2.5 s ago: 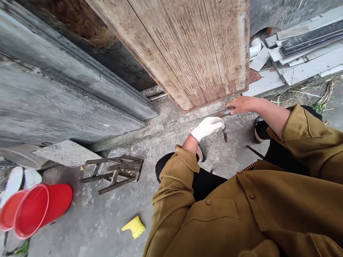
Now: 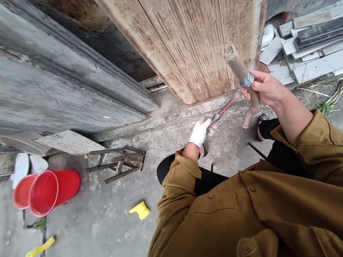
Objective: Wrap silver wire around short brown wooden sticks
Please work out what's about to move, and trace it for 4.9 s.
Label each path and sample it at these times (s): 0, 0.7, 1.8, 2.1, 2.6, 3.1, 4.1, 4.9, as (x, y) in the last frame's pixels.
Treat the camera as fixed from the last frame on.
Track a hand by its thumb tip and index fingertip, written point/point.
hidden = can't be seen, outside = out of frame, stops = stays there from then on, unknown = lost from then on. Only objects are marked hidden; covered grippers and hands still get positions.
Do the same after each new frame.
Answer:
thick bent wooden stick with silver wire coil: (250, 86) (234, 109) (238, 101) (240, 128) (236, 99) (243, 126) (242, 102) (237, 119)
thin reddish-brown stick with silver wire coil: (219, 116) (225, 132) (217, 141) (220, 140) (217, 140) (214, 140) (216, 142) (214, 138)
left hand: (211, 119)/(212, 117) (221, 112)/(223, 111) (228, 126)/(228, 128) (227, 129)/(226, 131) (230, 129)/(231, 131) (224, 121)/(223, 123) (226, 117)/(226, 121) (225, 120)/(224, 120)
right hand: (250, 80)/(235, 79) (228, 113)/(217, 107) (231, 107)/(227, 100) (241, 133)/(235, 132) (230, 103)/(228, 98) (244, 132)/(235, 131) (236, 106)/(226, 100) (235, 124)/(225, 120)

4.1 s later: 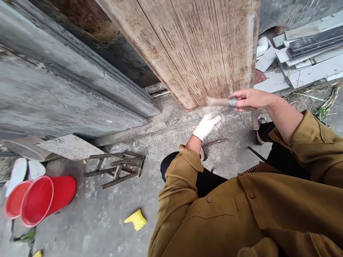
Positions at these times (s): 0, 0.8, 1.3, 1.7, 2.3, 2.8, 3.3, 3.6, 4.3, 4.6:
thick bent wooden stick with silver wire coil: (240, 103) (235, 120) (235, 111) (236, 127) (238, 111) (239, 108) (239, 123) (240, 111) (248, 84) (249, 81)
thin reddish-brown stick with silver wire coil: (215, 142) (213, 138) (215, 139) (211, 138) (219, 144) (220, 146) (219, 145) (221, 144) (226, 137) (223, 135)
left hand: (225, 117)/(225, 122) (223, 121)/(223, 121) (227, 125)/(226, 129) (224, 124)/(224, 127) (227, 125)/(226, 128) (225, 118)/(225, 120) (229, 126)/(227, 128) (225, 119)/(227, 120) (225, 125)/(226, 116) (221, 120)/(219, 109)
right hand: (233, 106)/(224, 102) (233, 124)/(223, 121) (231, 115)/(228, 110) (238, 132)/(234, 132) (234, 114)/(233, 110) (234, 114)/(228, 113) (239, 127)/(238, 127) (235, 116)/(226, 114) (242, 75)/(242, 79) (246, 70)/(244, 77)

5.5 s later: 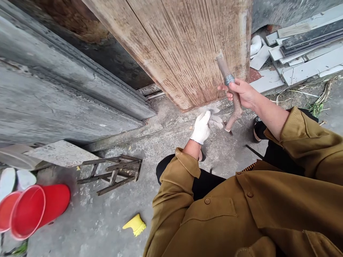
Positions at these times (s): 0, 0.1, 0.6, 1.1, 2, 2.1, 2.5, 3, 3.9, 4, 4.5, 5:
thick bent wooden stick with silver wire coil: (234, 90) (231, 97) (224, 106) (226, 107) (229, 109) (230, 111) (230, 107) (227, 109) (239, 90) (241, 86) (232, 97) (229, 87)
thin reddish-brown stick with silver wire coil: (228, 130) (228, 133) (224, 134) (225, 134) (220, 130) (218, 128) (219, 131) (218, 133) (217, 135) (215, 134) (215, 130) (214, 128)
left hand: (210, 109)/(217, 110) (212, 110)/(218, 110) (219, 118)/(220, 108) (219, 114)/(217, 109) (216, 114)/(211, 116) (210, 111)/(206, 114) (216, 115)/(213, 116) unknown
right hand: (225, 85)/(226, 86) (219, 99)/(221, 93) (218, 112)/(217, 107) (218, 112)/(218, 107) (222, 114)/(220, 109) (222, 119)/(220, 112) (222, 117)/(216, 111) (220, 118)/(217, 110) (227, 96)/(231, 89) (227, 89)/(233, 86) (221, 102)/(224, 96) (217, 92)/(220, 87)

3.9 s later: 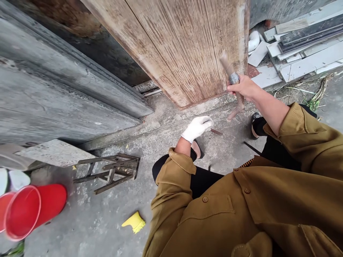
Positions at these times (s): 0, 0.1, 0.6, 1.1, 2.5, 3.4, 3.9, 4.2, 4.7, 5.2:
thick bent wooden stick with silver wire coil: (236, 86) (239, 82) (230, 93) (227, 83) hidden (237, 116) (239, 87) (234, 99) (237, 78) (233, 107)
thin reddish-brown stick with silver wire coil: (215, 131) (213, 130) (213, 126) (212, 124) (215, 123) (216, 123) (216, 122) (215, 120) (214, 117) (218, 126)
left hand: (213, 123)/(214, 125) (210, 123)/(211, 124) (213, 115)/(215, 108) (212, 100)/(213, 96) (214, 112)/(212, 113) (230, 121)/(226, 125) (223, 106)/(225, 111) (222, 114)/(223, 116) (217, 103)/(219, 108) (221, 113)/(221, 116)
right hand: (225, 92)/(229, 85) (225, 85)/(230, 81) (218, 97)/(222, 91) (215, 88)/(217, 82) unknown

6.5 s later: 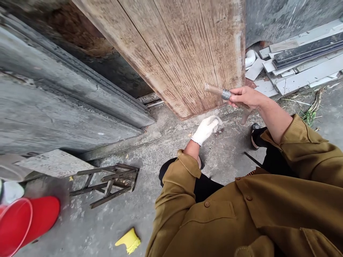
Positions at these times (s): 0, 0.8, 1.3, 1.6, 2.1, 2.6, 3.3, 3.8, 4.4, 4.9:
thick bent wooden stick with silver wire coil: (233, 98) (234, 125) (231, 104) (233, 116) (232, 100) (232, 109) (231, 106) (231, 120) (232, 114) (224, 126)
thin reddish-brown stick with silver wire coil: (220, 131) (219, 141) (219, 142) (219, 143) (219, 143) (219, 143) (223, 135) (228, 139) (236, 140) (238, 144)
left hand: (221, 120)/(222, 125) (222, 125)/(222, 128) (226, 126)/(225, 130) (226, 130)/(224, 135) (220, 121)/(222, 126) (226, 127)/(225, 132) (224, 130)/(225, 131) (219, 126)/(222, 125) (216, 125)/(218, 128) (219, 134)/(216, 130)
right hand: (228, 102)/(226, 105) (235, 128)/(229, 130) (227, 108)/(226, 105) (233, 120)/(231, 119) (228, 105)/(224, 107) (230, 112)/(227, 109) (229, 110)/(226, 107) (230, 123)/(219, 124) (234, 111)/(223, 116) (223, 126)/(218, 131)

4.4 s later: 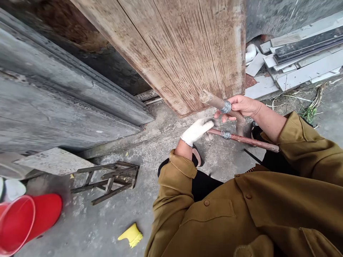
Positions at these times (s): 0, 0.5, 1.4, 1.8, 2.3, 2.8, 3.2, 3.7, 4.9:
thick bent wooden stick with silver wire coil: (231, 111) (224, 123) (227, 115) (224, 111) (230, 95) (239, 89) (232, 91) (242, 80) (233, 126)
thin reddish-brown stick with silver wire coil: (236, 138) (237, 141) (226, 134) (221, 132) (217, 130) (219, 124) (225, 131) (212, 122) (233, 148)
left hand: (215, 123)/(218, 125) (218, 131)/(215, 127) (198, 109)/(203, 116) (219, 122)/(221, 119) (215, 128)/(219, 121) (207, 122)/(210, 117) (216, 132)/(223, 128) (195, 124)/(194, 117) (222, 128)/(219, 131)
right hand: (233, 107)/(222, 113) (222, 123)/(218, 128) (224, 120)/(221, 122) (217, 112)/(217, 114) (225, 88)/(223, 92) (231, 79)/(232, 84) (228, 81)/(227, 84) (240, 73)/(237, 78) (234, 133)/(235, 131)

